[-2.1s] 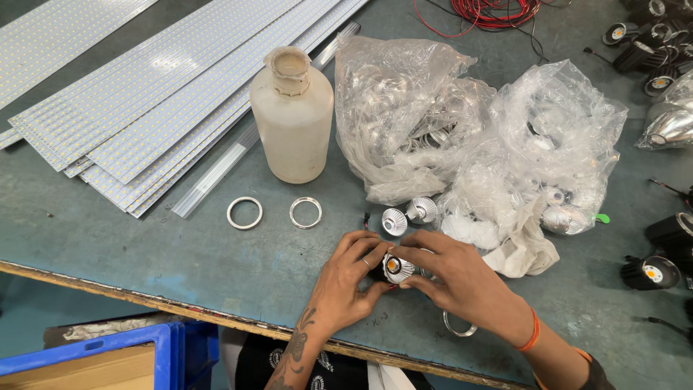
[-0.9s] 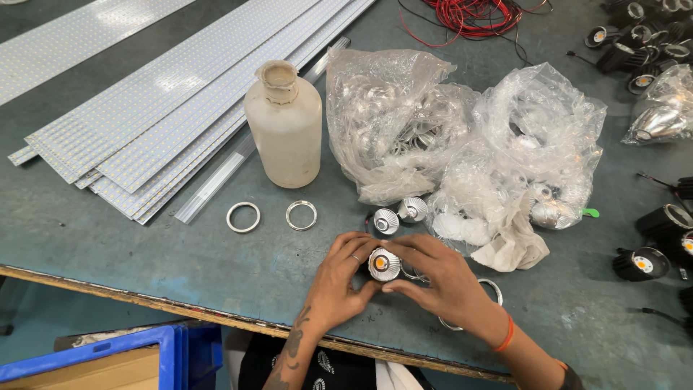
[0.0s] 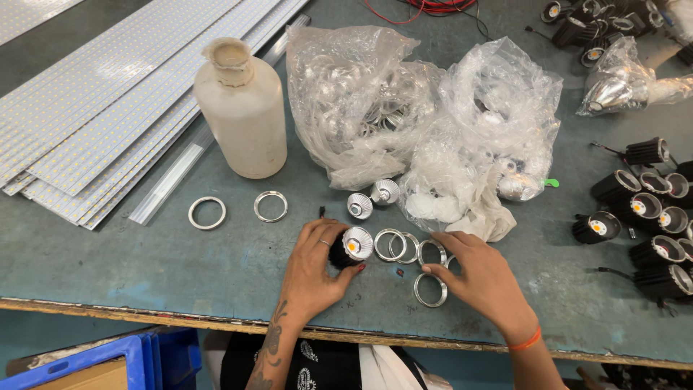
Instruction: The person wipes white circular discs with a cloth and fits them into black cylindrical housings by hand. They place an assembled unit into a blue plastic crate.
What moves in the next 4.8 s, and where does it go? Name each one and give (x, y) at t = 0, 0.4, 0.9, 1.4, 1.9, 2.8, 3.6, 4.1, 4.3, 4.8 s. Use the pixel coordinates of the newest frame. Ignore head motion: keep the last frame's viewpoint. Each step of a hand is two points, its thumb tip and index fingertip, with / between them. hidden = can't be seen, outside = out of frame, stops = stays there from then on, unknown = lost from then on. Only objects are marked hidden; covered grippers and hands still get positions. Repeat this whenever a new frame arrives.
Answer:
silver reflector cup: (357, 243) (358, 248) (346, 239) stops
silver metal ring: (432, 255) (427, 254) (378, 274) (372, 274) stops
silver metal ring: hidden hidden hidden hidden hidden (423, 217) (420, 279) (410, 284) stops
left hand: (357, 267)/(348, 227) (356, 272)/(349, 231) (346, 260)/(333, 227) stops
right hand: (424, 270)/(434, 236) (418, 270)/(421, 230) (372, 295)/(366, 255) (391, 243)/(387, 217) (378, 111)/(378, 110) (426, 239)/(422, 229) (426, 303)/(419, 294) (433, 268)/(424, 256) (446, 211)/(442, 205) (424, 210)/(433, 199)

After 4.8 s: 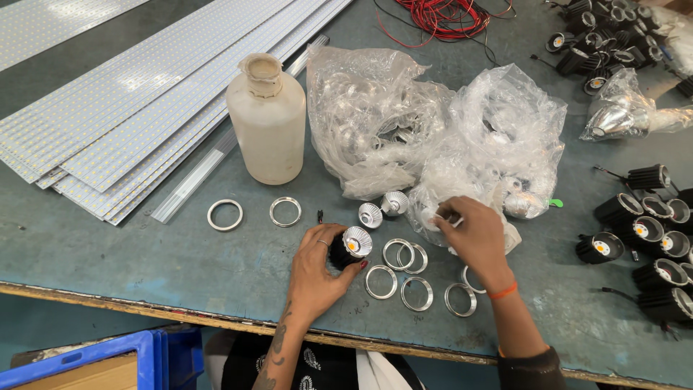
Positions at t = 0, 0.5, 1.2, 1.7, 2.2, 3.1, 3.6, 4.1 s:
off-white wiping cloth: (501, 225) (501, 225) (501, 225) (501, 225) (496, 217) (470, 223) (476, 217) (461, 229)
white circular disc: (448, 218) (445, 226) (433, 247) (419, 263) (409, 263) (414, 256) (428, 247) (418, 241)
left hand: (361, 265)/(345, 230) (359, 264)/(345, 229) (363, 260)/(341, 219) (417, 282)/(421, 249) (404, 267)/(410, 240) (402, 242)/(413, 254) (419, 239)/(418, 251) (413, 232)/(413, 243)
right hand: (432, 221)/(440, 211) (461, 227)/(458, 214) (451, 252)/(448, 234) (431, 267)/(430, 253) (489, 239)/(479, 222) (455, 226)/(459, 224) (441, 246)/(444, 240) (446, 272)/(431, 256)

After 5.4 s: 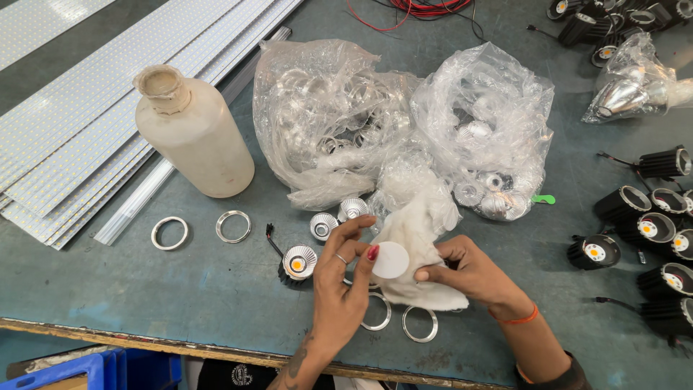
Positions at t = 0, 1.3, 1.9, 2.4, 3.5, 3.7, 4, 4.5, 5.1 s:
off-white wiping cloth: (420, 260) (401, 263) (400, 260) (400, 261) (402, 271) (400, 278) (398, 289) (404, 285) (395, 279)
white circular disc: (389, 260) (376, 256) (379, 265) (375, 263) (376, 269) (376, 270) (378, 272) (370, 261) (372, 267)
left hand: (374, 250)/(377, 255) (365, 252)/(362, 257) (364, 258)/(362, 261) (361, 255)/(358, 262) (365, 265)/(363, 269) (364, 264)/(361, 271) (365, 266)/(363, 269) (360, 263)/(365, 260) (358, 270)/(362, 253)
right hand: (419, 274)/(411, 273) (412, 277)/(412, 264) (405, 296)/(406, 286) (392, 299)/(401, 289) (397, 305)/(407, 295) (397, 310)/(408, 302) (402, 317)/(407, 304) (396, 307)/(410, 294) (418, 285)/(401, 268)

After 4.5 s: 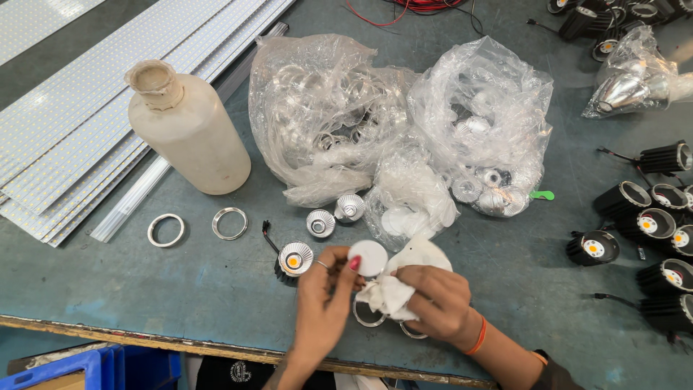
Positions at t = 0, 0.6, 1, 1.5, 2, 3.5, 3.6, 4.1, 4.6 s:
off-white wiping cloth: (401, 282) (393, 276) (394, 275) (386, 303) (383, 307) (373, 313) (376, 316) (376, 304) (435, 251)
white circular disc: (367, 258) (369, 264) hidden hidden hidden hidden hidden (346, 262) (323, 239)
left hand: (357, 260)/(362, 257) (354, 267)/(359, 250) (370, 276)/(372, 261) (369, 279)/(371, 271) (357, 285)/(366, 272) (357, 288)/(368, 274) (355, 286)/(365, 272) (329, 260)/(333, 245) (312, 253)/(305, 220)
right hand: (393, 303)/(407, 291) (415, 282)/(398, 264) (391, 277)/(401, 263) (380, 288)/(386, 274) (384, 287)/(388, 279) (381, 307)/(379, 287) (382, 309)/(378, 286) (400, 293)/(390, 280) (464, 241)/(452, 232)

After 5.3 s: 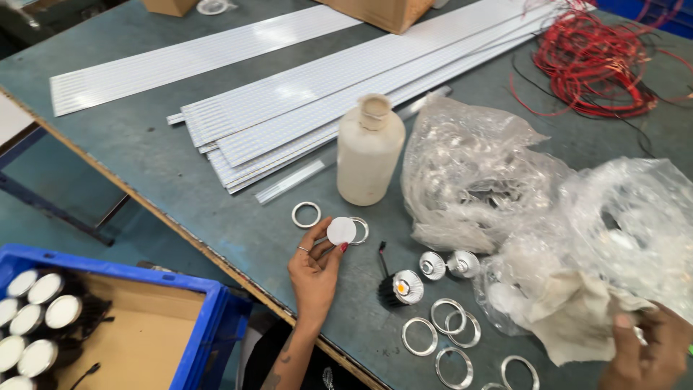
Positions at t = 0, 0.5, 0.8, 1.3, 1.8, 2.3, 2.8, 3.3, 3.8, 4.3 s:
off-white wiping cloth: (574, 316) (575, 312) (576, 317) (573, 307) (563, 325) (651, 378) stops
left hand: (342, 246)/(327, 218) (343, 247)/(339, 218) (353, 239)/(344, 213) (353, 240)/(336, 207) (353, 237)/(345, 213) (350, 238)/(341, 212) (350, 238)/(342, 212) (354, 238)/(346, 214) (337, 236)/(334, 213) (347, 236)/(345, 218)
right hand: (618, 324)/(630, 324) (621, 318)/(634, 320) (620, 322)/(632, 323) (635, 321)/(640, 323) (581, 322)/(582, 307) (586, 310)/(592, 304) (501, 310)/(510, 273) (508, 303)/(512, 274) (497, 306)/(512, 285) (503, 308)/(518, 286)

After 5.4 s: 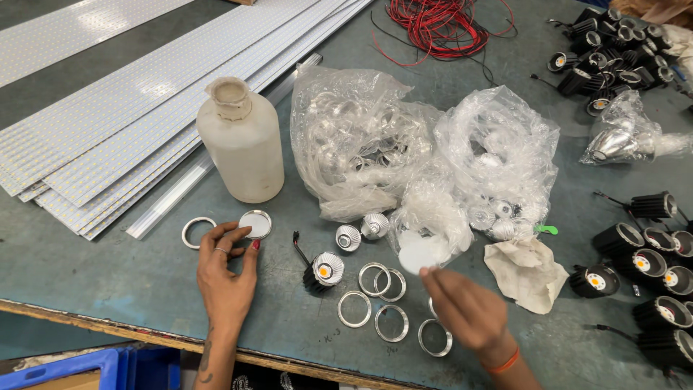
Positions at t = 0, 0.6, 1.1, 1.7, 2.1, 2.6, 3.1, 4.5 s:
white circular disc: (417, 258) (368, 320) (357, 314) (360, 311) (387, 300) (353, 309) (348, 308) (347, 308)
left hand: (253, 245)/(248, 227) (355, 324)/(364, 310) (348, 319)/(348, 311) (350, 317)/(355, 308) (341, 311)/(333, 306) (350, 331)/(337, 298) (346, 330)/(337, 296) (341, 333)/(337, 290)
right hand: (437, 281)/(427, 267) (394, 334)/(384, 323) (382, 313)/(380, 306) (383, 307)/(379, 307) (405, 300)/(403, 297) (371, 304)/(375, 303) (353, 325)/(356, 294) (340, 333)/(346, 303)

